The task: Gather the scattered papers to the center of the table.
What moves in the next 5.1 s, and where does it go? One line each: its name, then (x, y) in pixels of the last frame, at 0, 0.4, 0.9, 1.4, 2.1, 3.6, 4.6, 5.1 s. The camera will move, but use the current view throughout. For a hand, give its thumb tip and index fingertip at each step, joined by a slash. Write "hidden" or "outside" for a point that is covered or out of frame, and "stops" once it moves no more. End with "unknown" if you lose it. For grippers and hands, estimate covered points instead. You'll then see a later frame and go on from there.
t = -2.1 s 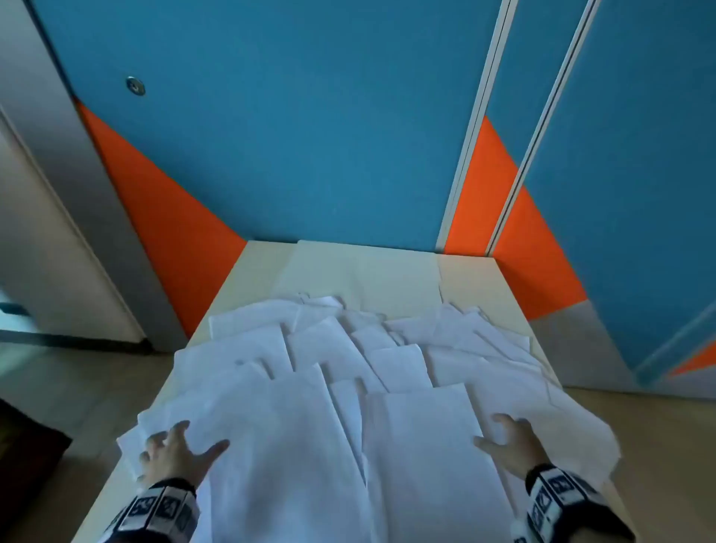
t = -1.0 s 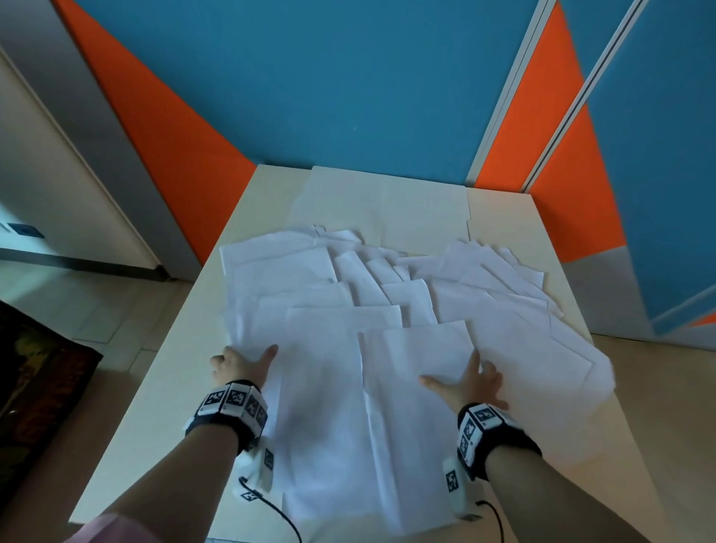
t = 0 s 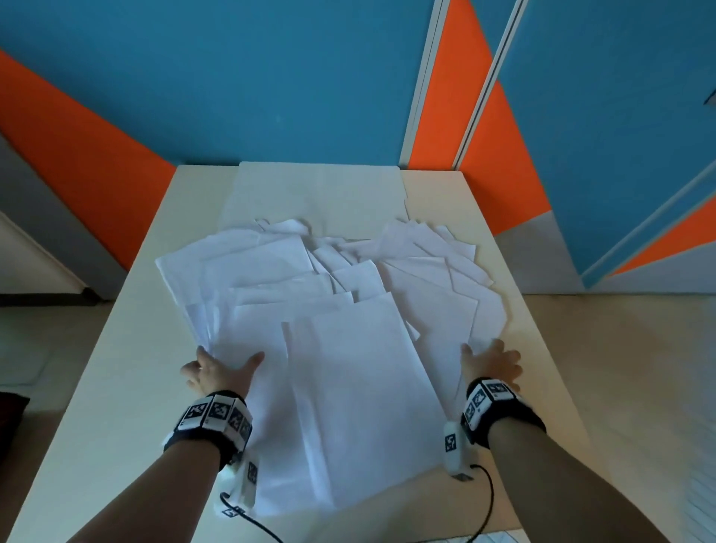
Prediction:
white paper sheets: (336, 347) (343, 340) (356, 332) (351, 333) (337, 336) (357, 347) (371, 351) (365, 349)
left hand: (261, 359)/(202, 351) (284, 352)/(223, 345) (312, 362)/(269, 344) (212, 340)/(190, 347) (224, 304)/(236, 326) (249, 318)/(245, 318) (318, 320)/(304, 309) (317, 313)/(300, 316)
right hand: (464, 349)/(489, 349) (460, 328)/(475, 327) (455, 310)/(460, 303) (432, 307)/(468, 298) (423, 315)/(456, 318) (456, 287)/(453, 289) (411, 322)/(427, 333) (393, 303)/(419, 288)

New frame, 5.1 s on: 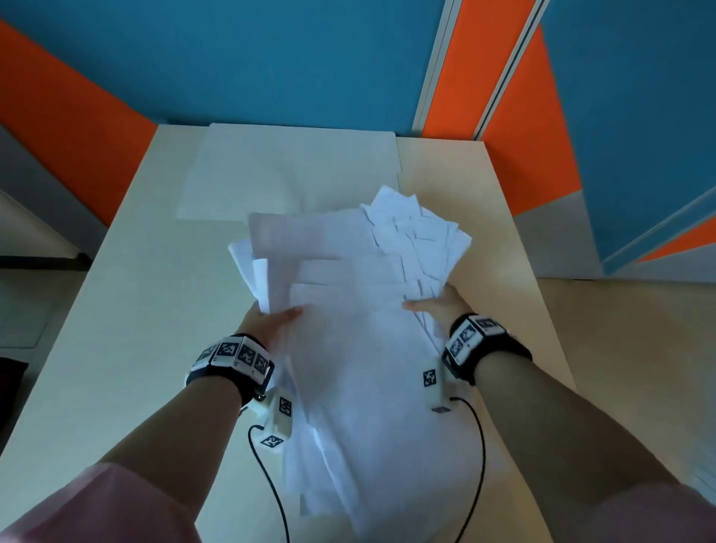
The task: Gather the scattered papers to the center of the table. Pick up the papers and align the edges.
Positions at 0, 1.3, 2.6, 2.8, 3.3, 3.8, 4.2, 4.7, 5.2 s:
white paper sheets: (358, 349) (347, 349) (347, 331) (350, 322) (353, 322) (356, 323) (360, 330) (348, 330) (351, 333)
left hand: (305, 308)/(288, 307) (264, 306)/(224, 300) (278, 287)/(248, 272) (287, 247)/(257, 220) (326, 229)/(301, 209) (333, 226)/(306, 206) (330, 231)/(316, 204) (298, 297)/(264, 297) (307, 297)/(289, 304)
right hand: (393, 300)/(424, 280) (425, 286)/(458, 287) (425, 377)/(441, 370) (432, 364)/(446, 357) (399, 419)/(434, 341) (408, 426)/(442, 345) (413, 403)/(447, 331) (407, 300)/(442, 290) (400, 310)/(426, 300)

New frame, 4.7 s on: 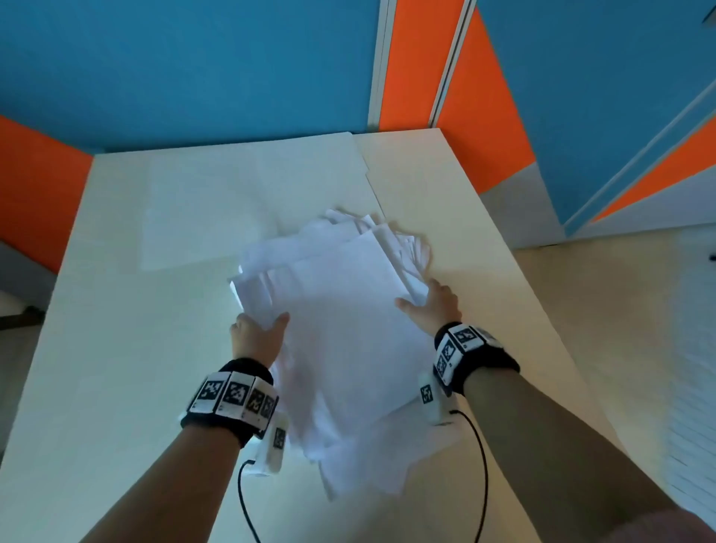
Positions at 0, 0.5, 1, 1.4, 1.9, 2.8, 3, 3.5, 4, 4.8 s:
white paper sheets: (341, 341) (345, 344) (350, 339) (302, 141) (299, 202) (270, 234) (247, 247) (297, 338) (302, 338) (303, 321)
left hand: (283, 317)/(246, 324) (293, 316)/(274, 326) (300, 334)/(285, 328) (235, 213)/(209, 190) (228, 252)/(209, 237) (214, 280)/(201, 283) (210, 293)/(214, 301) (264, 372)/(261, 382) (199, 321)/(182, 304) (218, 285)/(202, 263)
right hand: (395, 300)/(427, 284) (390, 312)/(413, 296) (402, 317)/(402, 302) (385, 209)/(397, 190) (367, 232)/(375, 212) (365, 245)/(369, 233) (393, 269)/(367, 260) (383, 338)/(381, 338) (402, 336)/(412, 344) (401, 348)/(418, 331)

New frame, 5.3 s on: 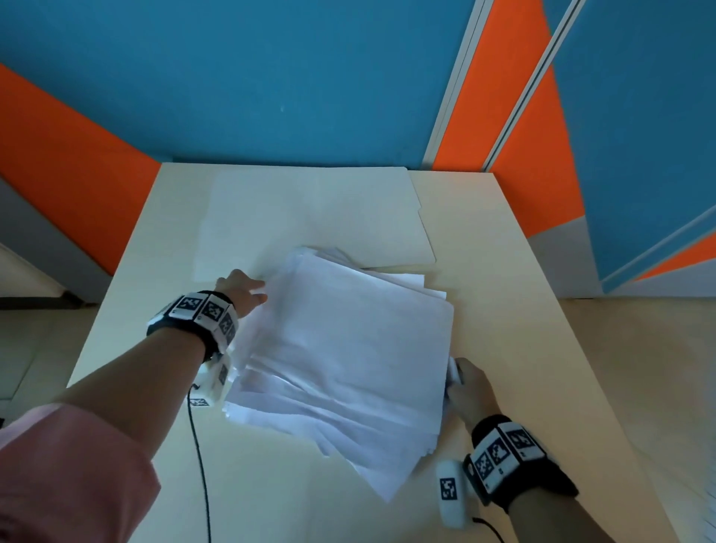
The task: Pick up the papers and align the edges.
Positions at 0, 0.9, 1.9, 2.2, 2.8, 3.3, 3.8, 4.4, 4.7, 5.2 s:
white paper sheets: (345, 358) (345, 386) (363, 283) (347, 315) (341, 299) (374, 307) (374, 271) (352, 332) (352, 322) (351, 330)
left hand: (264, 290)/(260, 280) (272, 368)/(260, 346) (284, 288)/(249, 266) (278, 315)/(251, 303) (266, 258)/(225, 238) (293, 231)/(240, 156) (302, 328)/(296, 290) (297, 353)/(288, 324) (299, 350)/(288, 314) (295, 366)/(283, 330)
right hand: (447, 386)/(440, 378) (409, 398)/(410, 389) (451, 300)/(472, 276) (435, 337)/(442, 312) (476, 288)/(495, 249) (439, 303)/(444, 277) (414, 356)/(412, 330) (469, 295)/(422, 324) (483, 271)/(427, 297) (518, 256)/(493, 271)

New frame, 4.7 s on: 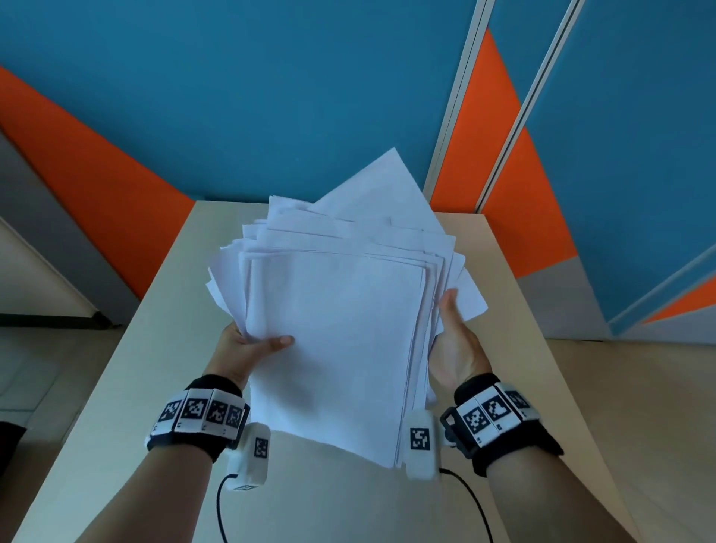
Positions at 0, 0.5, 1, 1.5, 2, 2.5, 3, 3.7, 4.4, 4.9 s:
white paper sheets: (338, 327) (338, 335) (330, 345) (328, 332) (332, 316) (325, 307) (322, 301) (326, 306) stops
left hand: (293, 348)/(287, 320) (288, 360)/(282, 335) (282, 359)/(276, 337) (277, 355)/(283, 334) (281, 326)/(282, 286) (292, 323)/(278, 287) (272, 282)/(191, 222) (280, 269)/(263, 224) (281, 296)/(268, 276) (285, 314)/(267, 271)
right hand: (443, 286)/(404, 310) (475, 276)/(463, 293) (431, 284)/(420, 285) (381, 344)/(395, 313) (376, 332)/(385, 317) (365, 320)/(372, 301) (403, 245)/(417, 219) (404, 225)/(404, 247) (361, 317)/(374, 281) (370, 319)/(378, 283)

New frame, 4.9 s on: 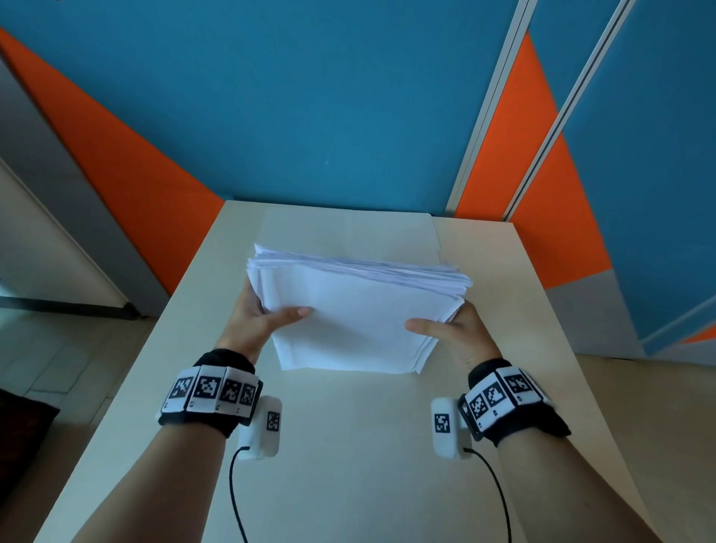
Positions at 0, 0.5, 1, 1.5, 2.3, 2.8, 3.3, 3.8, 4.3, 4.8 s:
white paper sheets: (355, 312) (350, 315) (359, 304) (384, 328) (358, 337) (348, 329) (372, 293) (374, 295) (381, 313) (372, 311)
left hand: (312, 317)/(295, 273) (307, 317)/(290, 269) (314, 291)/(309, 274) (294, 306)/(243, 270) (304, 347)/(296, 320) (288, 325)/(283, 327) (316, 350)/(298, 328) (324, 292)/(321, 274) (326, 272)/(309, 215) (325, 270)/(298, 224)
right hand: (397, 327)/(405, 291) (408, 322)/(417, 280) (433, 273)/(448, 237) (449, 288)/(447, 273) (417, 355)/(425, 341) (428, 356)/(439, 368) (442, 285)/(433, 285) (428, 288)/(431, 276) (450, 254)/(464, 243) (426, 269)/(471, 224)

